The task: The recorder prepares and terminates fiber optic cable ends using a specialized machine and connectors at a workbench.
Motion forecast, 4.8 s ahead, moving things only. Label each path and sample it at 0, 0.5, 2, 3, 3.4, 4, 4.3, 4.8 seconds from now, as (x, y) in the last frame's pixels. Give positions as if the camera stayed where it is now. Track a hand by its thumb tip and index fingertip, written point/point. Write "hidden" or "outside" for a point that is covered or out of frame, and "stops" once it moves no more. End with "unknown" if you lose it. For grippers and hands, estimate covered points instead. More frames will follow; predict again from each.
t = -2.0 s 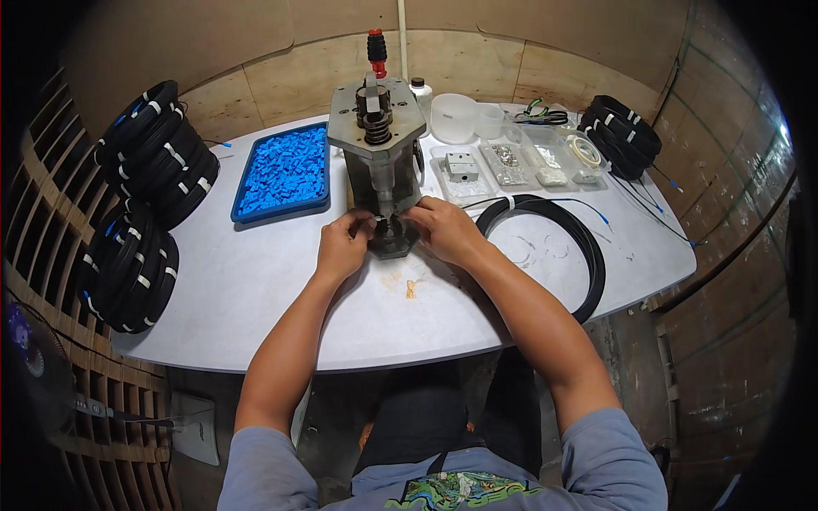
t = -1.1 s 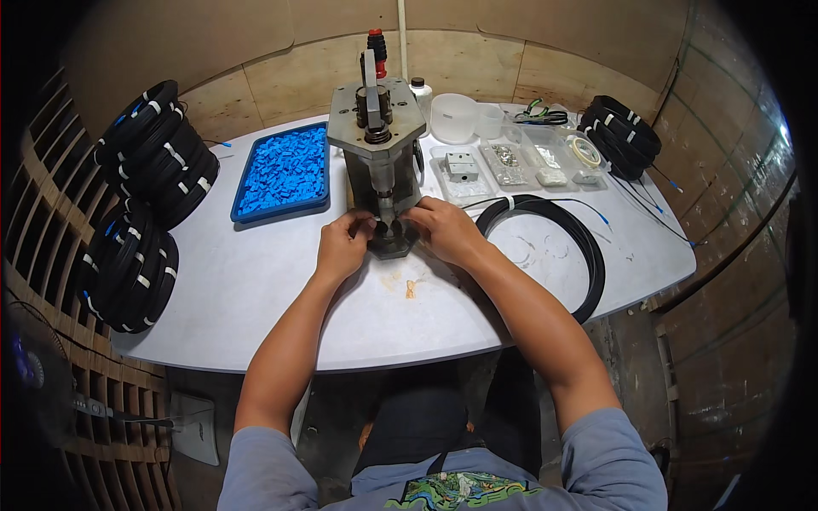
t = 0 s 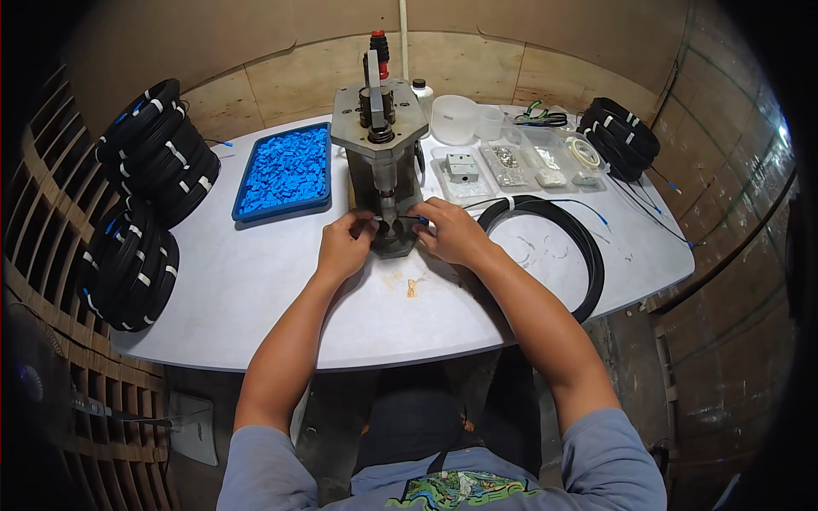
right hand: (419, 232)/(412, 216) (414, 236)/(417, 232) stops

